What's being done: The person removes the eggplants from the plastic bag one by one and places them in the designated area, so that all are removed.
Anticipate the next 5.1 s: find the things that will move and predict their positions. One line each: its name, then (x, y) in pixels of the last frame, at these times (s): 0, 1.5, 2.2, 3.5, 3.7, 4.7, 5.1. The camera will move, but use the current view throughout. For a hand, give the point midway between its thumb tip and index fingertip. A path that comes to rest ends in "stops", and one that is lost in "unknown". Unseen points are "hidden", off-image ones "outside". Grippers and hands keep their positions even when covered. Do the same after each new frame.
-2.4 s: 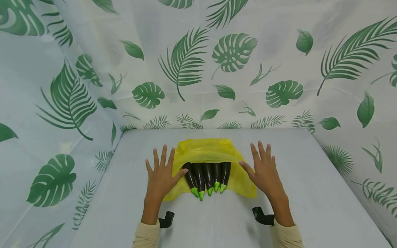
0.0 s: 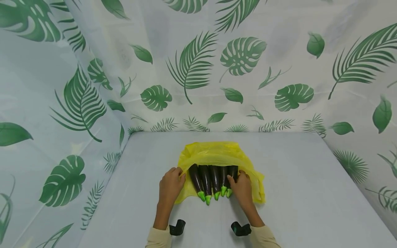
purple eggplant with green stem: (233, 177) (233, 180) (235, 180) (232, 188) (233, 186) (278, 165) (282, 171)
right hand: (241, 173) (242, 175) (243, 176) (238, 185) (241, 183) (287, 165) (289, 170)

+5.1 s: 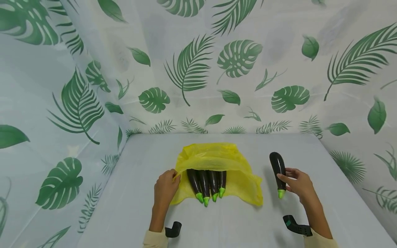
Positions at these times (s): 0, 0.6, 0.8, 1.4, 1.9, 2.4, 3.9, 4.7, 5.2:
purple eggplant with green stem: (279, 172) (273, 170) stops
right hand: (286, 170) (282, 170) (281, 170) (281, 169) (280, 169) (283, 169) (241, 176) (233, 181) (234, 180)

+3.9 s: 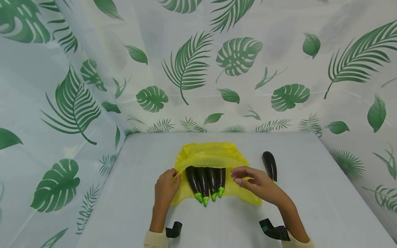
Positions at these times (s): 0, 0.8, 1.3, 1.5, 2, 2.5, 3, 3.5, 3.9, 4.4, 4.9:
purple eggplant with green stem: (221, 179) (221, 179) (221, 179) (221, 179) (222, 179) (222, 179) (223, 180) (223, 182) (224, 184) (224, 185) (223, 187)
right hand: (241, 176) (232, 181) (233, 179) (233, 179) (230, 177) (228, 176) (230, 177) (231, 180) (231, 181) (231, 182) (231, 185)

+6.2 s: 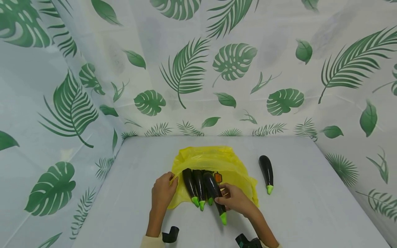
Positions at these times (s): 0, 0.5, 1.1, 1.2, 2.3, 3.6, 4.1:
purple eggplant with green stem: (215, 194) (217, 190) (223, 183) (225, 182) (259, 171) (280, 173) (280, 171)
right hand: (223, 193) (226, 189) (230, 182) (233, 180) (267, 171) (290, 175) (289, 172)

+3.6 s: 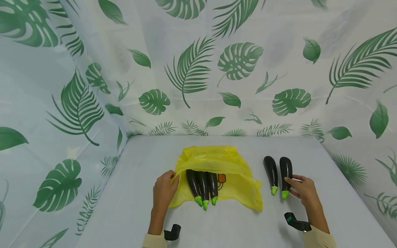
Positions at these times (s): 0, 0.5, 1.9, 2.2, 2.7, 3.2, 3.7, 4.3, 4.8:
right hand: (295, 176) (294, 174) (291, 174) (291, 174) (293, 173) (299, 163) (279, 159) (250, 169) (229, 192)

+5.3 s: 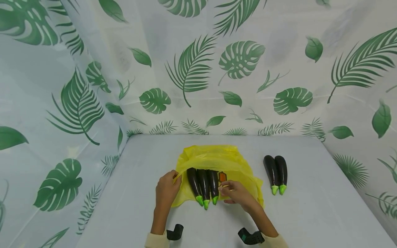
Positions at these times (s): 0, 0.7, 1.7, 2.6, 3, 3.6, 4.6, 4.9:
purple eggplant with green stem: (214, 185) (214, 185) (214, 185) (215, 185) (217, 186) (219, 188) (221, 190) (227, 187)
right hand: (226, 186) (226, 180) (220, 178) (223, 177) (225, 178) (226, 182) (228, 187) (234, 182)

